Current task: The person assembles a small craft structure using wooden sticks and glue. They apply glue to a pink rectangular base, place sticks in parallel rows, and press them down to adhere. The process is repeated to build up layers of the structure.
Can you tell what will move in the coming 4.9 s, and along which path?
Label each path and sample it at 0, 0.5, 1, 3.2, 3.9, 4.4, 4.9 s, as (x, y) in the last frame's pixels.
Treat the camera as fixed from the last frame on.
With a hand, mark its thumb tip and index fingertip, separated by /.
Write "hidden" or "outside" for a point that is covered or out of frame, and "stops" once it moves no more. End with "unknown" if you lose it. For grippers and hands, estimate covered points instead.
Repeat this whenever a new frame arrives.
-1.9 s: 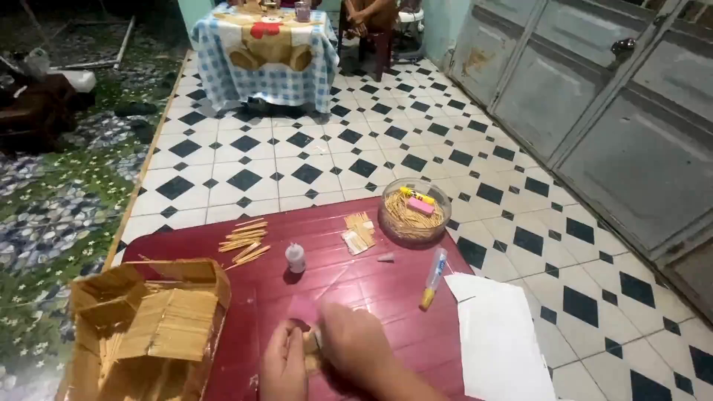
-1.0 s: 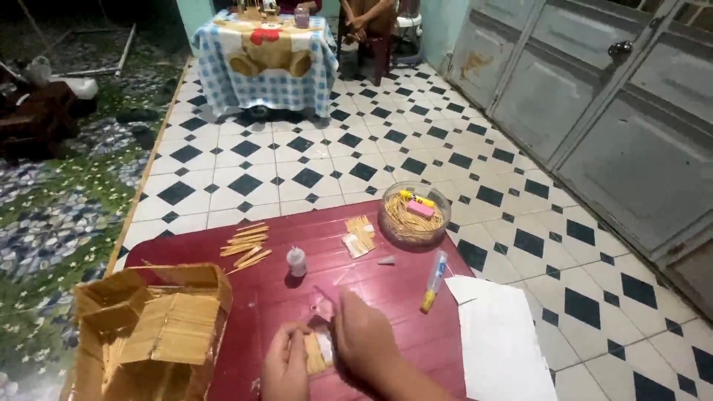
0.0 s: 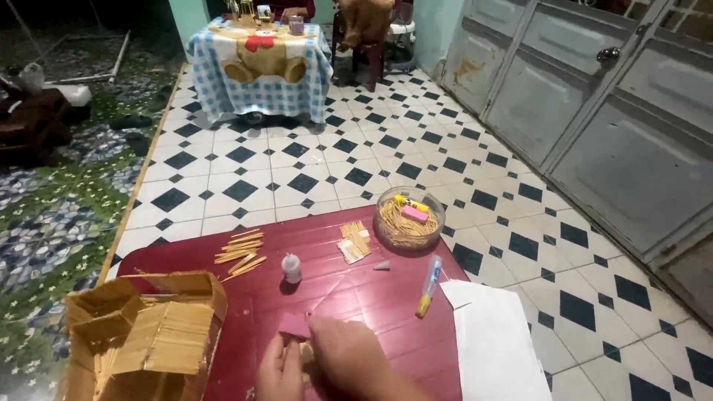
small knife with pink handle: (296, 326) (302, 325) (327, 304) hidden (308, 322) stops
left hand: (296, 339)/(302, 323) (297, 341)/(310, 341) (297, 342)/(307, 343) (297, 341)/(309, 340) (297, 338)/(306, 330) (294, 336)/(304, 332) (300, 335)/(308, 323)
right hand: (308, 349)/(314, 326) (306, 349)/(318, 336) (333, 320)/(322, 298) (477, 387)/(434, 377) (323, 329)/(319, 317) (319, 329)/(318, 321) (322, 326)/(313, 309)

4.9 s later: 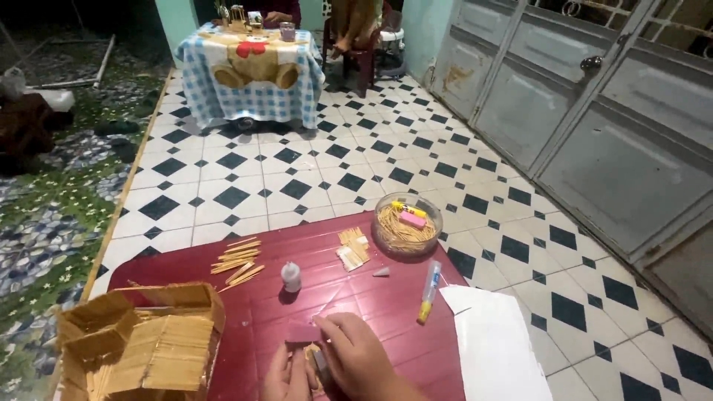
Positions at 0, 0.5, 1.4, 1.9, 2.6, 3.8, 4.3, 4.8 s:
small knife with pink handle: (305, 334) (302, 341) (299, 328) (296, 333) (324, 312) (305, 331) (303, 337) (301, 335)
left hand: (300, 345)/(308, 333) (305, 352)/(309, 329) (301, 351)/(316, 346) (299, 351)/(306, 340) (300, 349)/(310, 345) (308, 349)/(314, 347) unknown
right hand: (323, 336)/(315, 319) (317, 344)/(310, 323) (321, 341)/(312, 329) (327, 340)/(308, 331) (341, 328)/(334, 306) (314, 354)/(312, 328) (300, 351)/(308, 343) (309, 353)/(309, 326)

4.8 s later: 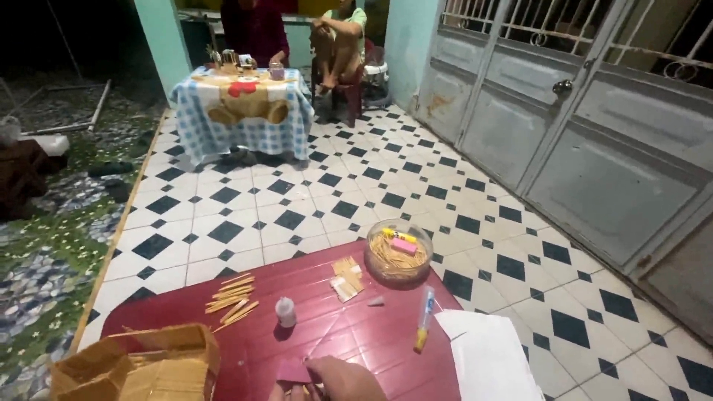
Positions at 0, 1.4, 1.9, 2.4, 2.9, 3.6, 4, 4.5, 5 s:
small knife with pink handle: (296, 372) (294, 363) (295, 369) (294, 368) (297, 368) (301, 362) (307, 356) (311, 347) (312, 347)
right hand: (305, 391)/(305, 362) (316, 387)/(315, 379) (317, 382)/(311, 369) (315, 387)/(310, 371) (316, 387)/(312, 369) (314, 388)/(313, 362) (324, 382)/(317, 354) (319, 391)/(322, 376) (320, 377)/(323, 373)

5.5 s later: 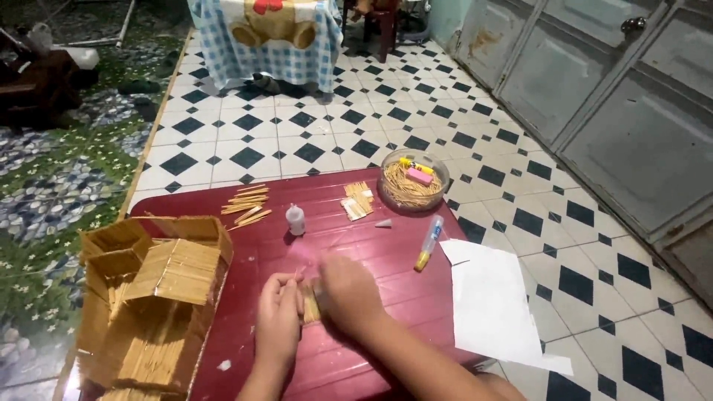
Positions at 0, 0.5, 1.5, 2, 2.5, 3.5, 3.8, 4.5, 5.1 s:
small knife with pink handle: (305, 256) (290, 271) (320, 243) (317, 245) (307, 255) (292, 268) (298, 262) (317, 249) (298, 264)
right hand: (320, 277)/(321, 269) (312, 292)/(302, 260) (330, 271)/(326, 256) (332, 280)/(309, 251) (318, 282)/(318, 267) (318, 283)/(317, 274) (324, 283)/(320, 266) (330, 277)/(327, 255) (317, 282)/(319, 267)

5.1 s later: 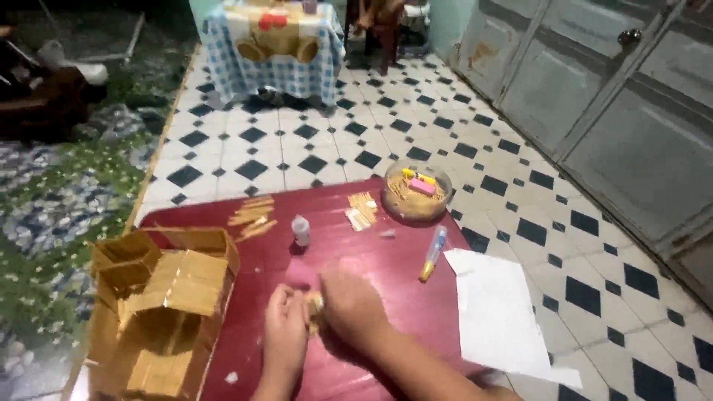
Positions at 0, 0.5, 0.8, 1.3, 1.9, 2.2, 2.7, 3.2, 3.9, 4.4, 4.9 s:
small knife with pink handle: (303, 274) (311, 265) (298, 276) (309, 262) (297, 277) (299, 275) (307, 268) (316, 259) (301, 274) (304, 284) (303, 284)
right hand: (322, 292)/(324, 276) (327, 293)/(319, 263) (317, 295)/(314, 272) (321, 294)/(317, 268) (316, 302)/(310, 276) (318, 290)/(316, 274) (324, 295)/(321, 264) (335, 295)/(324, 264) (327, 293)/(326, 293) (321, 301)/(312, 281) (319, 297)/(312, 286)

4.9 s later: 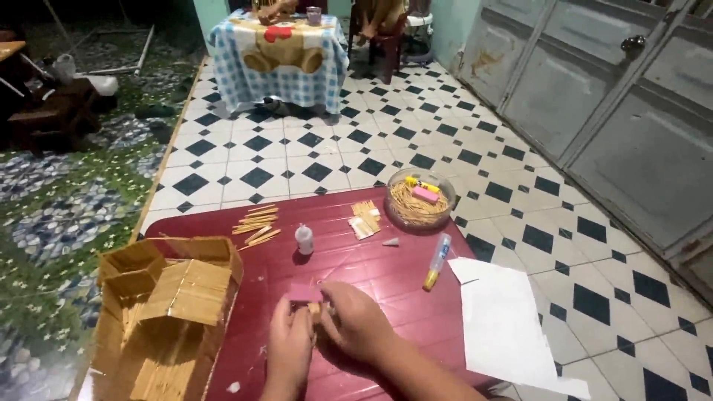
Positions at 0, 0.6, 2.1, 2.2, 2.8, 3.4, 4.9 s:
small knife with pink handle: (308, 293) (309, 283) (335, 259) (326, 273) (309, 283) (315, 274) (328, 264)
right hand: (323, 306)/(316, 295) (329, 299)/(325, 289) (344, 284)/(340, 285) (341, 286)/(335, 292) (332, 307)/(326, 293) (328, 297)/(327, 289) (343, 292)/(333, 291)

